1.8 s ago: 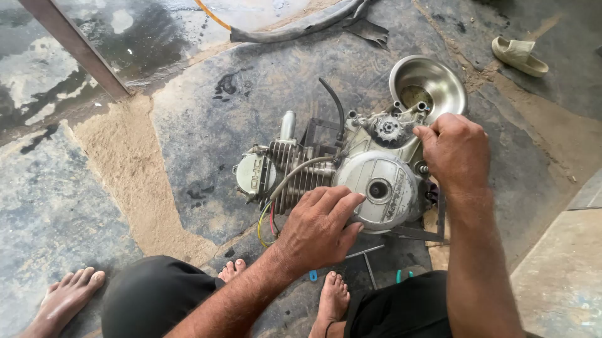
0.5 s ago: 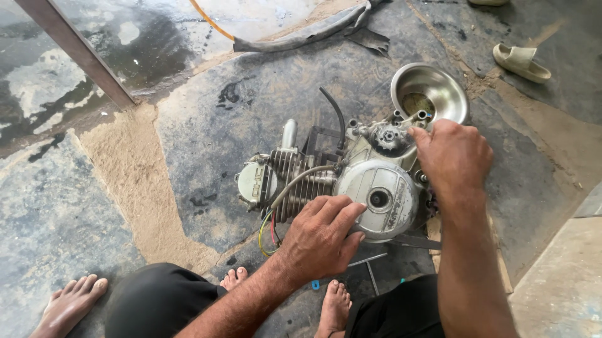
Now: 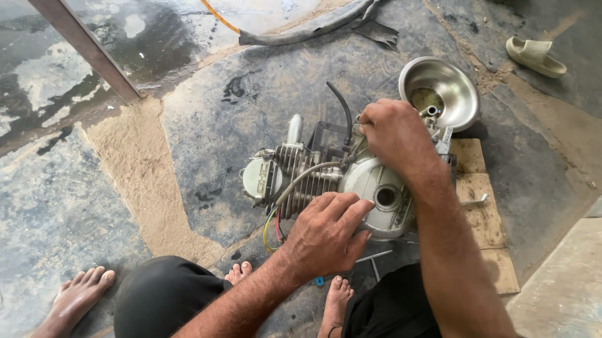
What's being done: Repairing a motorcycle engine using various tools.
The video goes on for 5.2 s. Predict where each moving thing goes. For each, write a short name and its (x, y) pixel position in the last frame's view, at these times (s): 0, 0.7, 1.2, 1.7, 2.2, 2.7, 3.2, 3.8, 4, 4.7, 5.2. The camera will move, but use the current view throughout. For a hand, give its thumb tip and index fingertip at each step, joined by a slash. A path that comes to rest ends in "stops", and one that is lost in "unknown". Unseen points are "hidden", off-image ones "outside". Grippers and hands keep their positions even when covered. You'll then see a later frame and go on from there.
left hand: (365, 233)/(368, 203) (365, 233)/(369, 204) (367, 236)/(370, 204) (351, 149)/(336, 147) (351, 163)/(346, 161) (351, 163)/(351, 158) (340, 159)/(344, 158) (352, 155)/(334, 158) (354, 153)/(332, 158) (344, 151)/(337, 159) (349, 135)/(336, 140)
right hand: (361, 126)/(365, 126) (356, 125)/(370, 125) (364, 129)/(373, 122) (397, 125)/(401, 128) (458, 159)/(463, 164) (498, 154)/(495, 164) (432, 146)/(442, 139) (417, 135)/(434, 140) (408, 136)/(434, 138) (418, 135)/(430, 138) (423, 137)/(433, 134)

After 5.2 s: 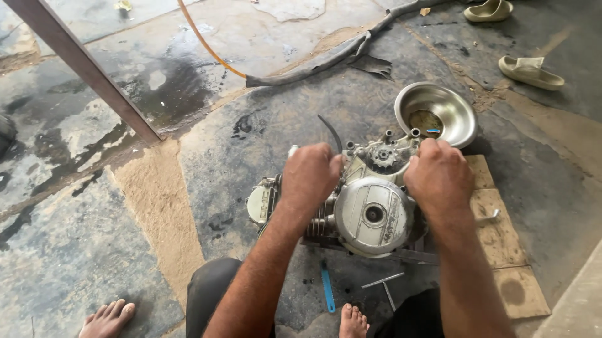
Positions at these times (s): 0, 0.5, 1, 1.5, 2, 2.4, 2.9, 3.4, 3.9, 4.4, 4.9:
left hand: (344, 162)/(332, 167) (350, 154)/(345, 153) (346, 156)/(335, 159) (343, 181)/(332, 182) (342, 183)/(343, 184) (344, 182)/(348, 179) (335, 185)/(333, 182) (330, 192)/(335, 184) (335, 206)/(335, 201) (339, 251)/(328, 248) (338, 247)/(330, 250)
right hand: (415, 157)/(425, 154) (415, 156)/(418, 157) (413, 158)/(420, 162) (407, 160)/(420, 164) (404, 161)/(419, 159) (426, 153)/(428, 151) (414, 163)/(418, 157) (420, 161)/(425, 160) (428, 166)/(431, 164) (473, 160)/(475, 166) (488, 161)/(489, 168)

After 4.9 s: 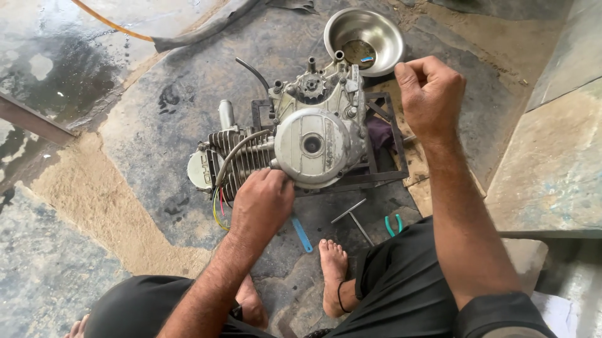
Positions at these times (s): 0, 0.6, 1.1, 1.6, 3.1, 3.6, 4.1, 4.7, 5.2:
metal T-handle socket wrench: (360, 227) (360, 227) (360, 227) (360, 227) (360, 227) (360, 227) (375, 210) (490, 214) (559, 79)
left hand: (288, 181)/(282, 186) (292, 187)/(280, 189) (293, 189)/(279, 185) (291, 188)/(278, 182) (291, 187)/(283, 186) (289, 188)/(281, 185) (289, 193)/(275, 190) (297, 190)/(283, 187) (289, 179)/(281, 175)
right hand: (399, 61)/(403, 70) (358, 136)/(364, 134) (367, 137)/(373, 139) (361, 133)/(370, 134) (419, 179)/(419, 185) (394, 210)/(395, 213) (414, 224)/(416, 226) (472, 216)/(477, 218) (474, 75)/(474, 79)

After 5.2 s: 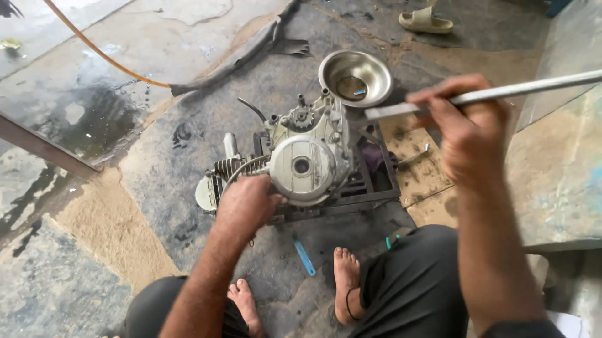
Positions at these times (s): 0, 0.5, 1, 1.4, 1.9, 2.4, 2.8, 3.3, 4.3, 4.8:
metal T-handle socket wrench: (484, 95) (332, 47) (328, 32) (317, 32) (332, 31) (335, 38) (333, 17) outside (334, 30) (266, 39)
left hand: (281, 195)/(273, 192) (279, 129)/(274, 118) (298, 131)/(290, 116) (297, 122)/(290, 109) (353, 63)/outside (361, 76)/outside (378, 46)/outside (377, 15)/outside (255, 123)/(258, 115) (273, 128)/(275, 118)
right hand: (434, 94)/(434, 97) (325, 72)/(327, 71) (325, 72)/(324, 71) (314, 78)/(316, 77) (315, 82)/(323, 93) outside/(431, 9) (356, 7)/outside outside/(345, 27) (309, 2)/(302, 6) (257, 35)/(257, 36)

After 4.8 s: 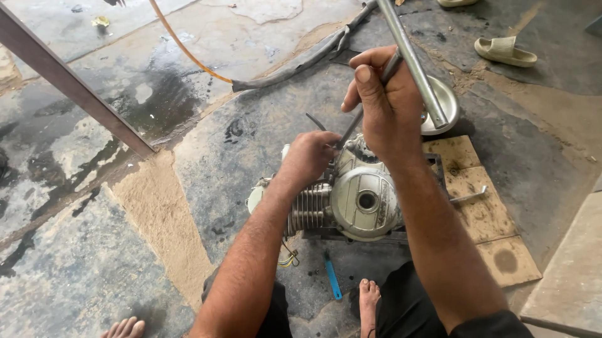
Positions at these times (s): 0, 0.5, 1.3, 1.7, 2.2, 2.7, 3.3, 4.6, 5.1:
metal T-handle socket wrench: (381, 83) (356, 106) (358, 107) (348, 105) (344, 116) (349, 107) (343, 98) (343, 91) (356, 116)
left hand: (338, 152)/(342, 141) (340, 151)/(335, 152) (356, 141)/(351, 141) (354, 138)/(352, 137) (353, 138)/(349, 134) (348, 142)/(344, 143) (352, 122)/(350, 109) (329, 102)/(352, 119) (343, 164)/(345, 157)
right hand: (361, 68)/(357, 66) (335, 109)/(325, 97) (369, 96)/(403, 28) (384, 88)/(424, 84) (318, 70)/(343, 40) (318, 29)/(374, 38) (307, 52)/(341, 49) (328, 37)/(329, 28) (360, 41)/(349, 40)

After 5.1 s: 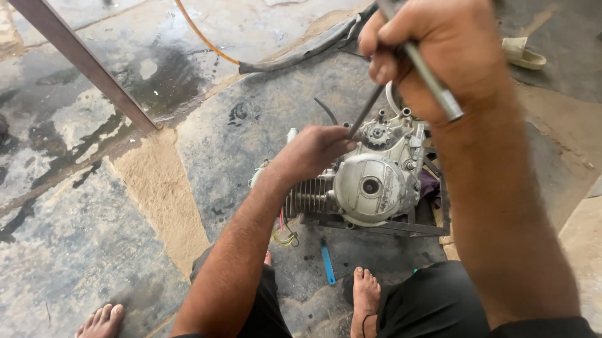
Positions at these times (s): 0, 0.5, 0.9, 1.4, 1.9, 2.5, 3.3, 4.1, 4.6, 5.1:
metal T-handle socket wrench: (374, 96) (350, 115) (354, 110) (338, 129) (335, 100) (351, 101) (350, 96) (350, 119) (355, 87) (384, 130)
left hand: (354, 146)/(356, 141) (350, 154)/(349, 152) (349, 156)/(348, 157) (353, 153)/(353, 146) (333, 117)/(352, 135) (349, 124)/(364, 143) (331, 103)/(359, 132) (351, 119)/(376, 127) (348, 115)/(365, 118) (371, 185)/(365, 181)
right hand: (390, 14)/(381, 12) (327, 77)/(290, 47) (341, 27)/(323, 45) (319, 82)/(376, 79) (312, 98)/(350, 53) (329, 97)/(324, 95) (396, 135)/(366, 69) (330, 169)/(391, 95) (323, 113)/(368, 70) unknown

